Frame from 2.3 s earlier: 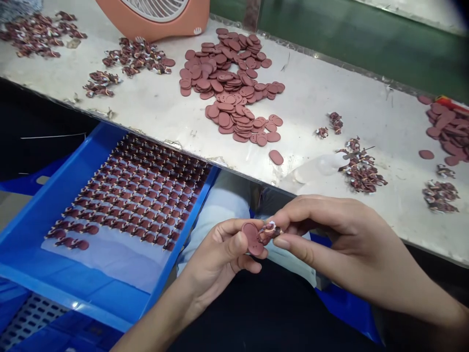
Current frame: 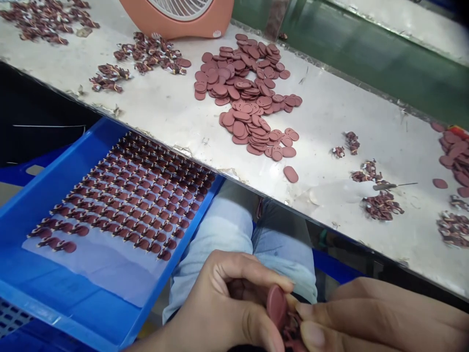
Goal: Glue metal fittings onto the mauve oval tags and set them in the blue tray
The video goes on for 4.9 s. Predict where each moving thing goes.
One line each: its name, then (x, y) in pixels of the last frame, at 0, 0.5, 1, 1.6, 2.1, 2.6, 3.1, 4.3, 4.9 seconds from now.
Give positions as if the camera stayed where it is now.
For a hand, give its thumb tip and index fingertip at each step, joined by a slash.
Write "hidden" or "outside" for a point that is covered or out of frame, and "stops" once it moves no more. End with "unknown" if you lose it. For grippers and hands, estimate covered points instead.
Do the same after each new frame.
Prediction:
mauve oval tag: (277, 308) (277, 315) (267, 279) (260, 247) (259, 247) (250, 248) (250, 211) (69, 249) (90, 239)
small metal fitting: hidden hidden (283, 308) (272, 255) (268, 250) (254, 241) (249, 222) (56, 250) (79, 239)
left hand: (302, 341)/(284, 287) (303, 350)/(286, 295) (277, 301)/(278, 266) (269, 255)/(268, 242) (260, 247)/(266, 243) (241, 241)/(253, 245) (230, 229)/(237, 216) (81, 246)/(75, 245) (90, 238)/(82, 238)

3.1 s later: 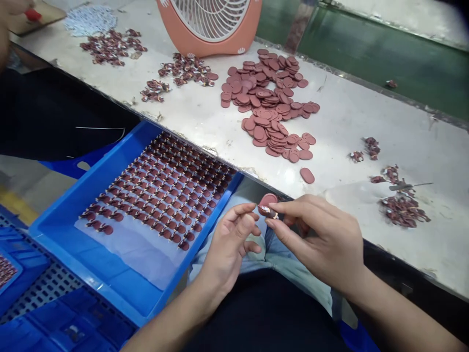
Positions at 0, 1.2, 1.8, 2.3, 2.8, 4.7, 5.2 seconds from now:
mauve oval tag: (268, 203) (110, 229) (125, 222) (130, 219) stops
small metal fitting: (267, 212) (101, 228) (117, 221) (125, 217) stops
mauve oval tag: (307, 175) (307, 175) (307, 175) (307, 175) (304, 196) (284, 238) (283, 237)
translucent glue bottle: (355, 193) (355, 193) (355, 193) (355, 193) (373, 211) (406, 291) (404, 287)
left hand: (253, 215)/(256, 207) (118, 227)/(114, 227) (125, 222)/(118, 222) (271, 183)/(277, 163) (294, 200)/(295, 197) (288, 244)/(291, 224) (287, 246)/(290, 225)

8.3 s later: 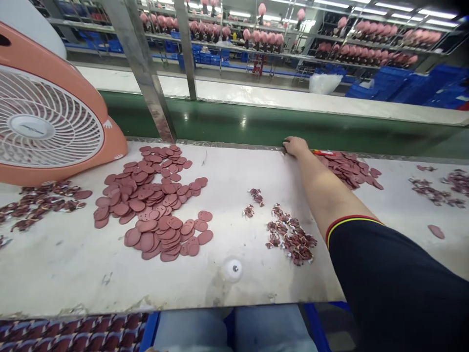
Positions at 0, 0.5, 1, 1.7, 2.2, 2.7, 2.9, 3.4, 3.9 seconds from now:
small metal fitting: (284, 150) (284, 182) (269, 351) hidden hidden hidden hidden hidden hidden
right hand: (279, 140)/(283, 136) (280, 181)/(280, 176) (280, 319)/(265, 290) outside outside outside outside outside outside

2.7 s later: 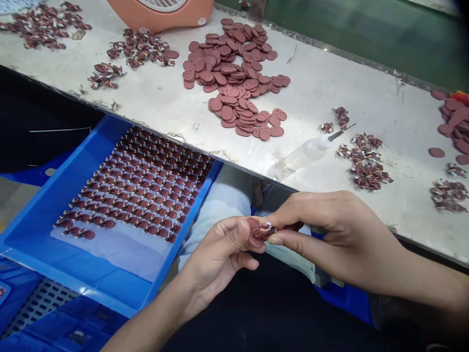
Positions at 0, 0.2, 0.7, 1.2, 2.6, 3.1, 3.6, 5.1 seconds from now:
mauve oval tag: (254, 233) (251, 231) (243, 229) (233, 227) (210, 220) (194, 219) (183, 214) (186, 210)
left hand: (249, 220)/(262, 230) (249, 220)/(262, 226) (247, 218)/(259, 228) (245, 218)/(256, 225) (260, 260)/(252, 232) (253, 260)/(252, 228) (245, 239)/(251, 221) (212, 201)/(227, 213)

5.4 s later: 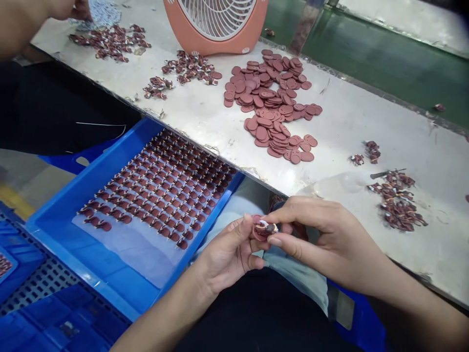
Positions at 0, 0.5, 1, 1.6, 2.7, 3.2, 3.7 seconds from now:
mauve oval tag: (262, 230) (237, 195) (211, 194) (101, 233) (111, 234) stops
small metal fitting: (266, 228) (226, 203) (203, 200) (92, 230) (105, 230) stops
left hand: (250, 213)/(264, 226) (239, 210)/(231, 208) (216, 200)/(216, 205) (106, 233)/(107, 236) (231, 288)/(225, 274) unknown
right hand: (270, 234)/(259, 224) (247, 214)/(239, 200) (226, 218)/(218, 207) (257, 233)/(253, 227) (268, 225)/(238, 230) (267, 251)/(242, 293) (334, 241)/(291, 227)

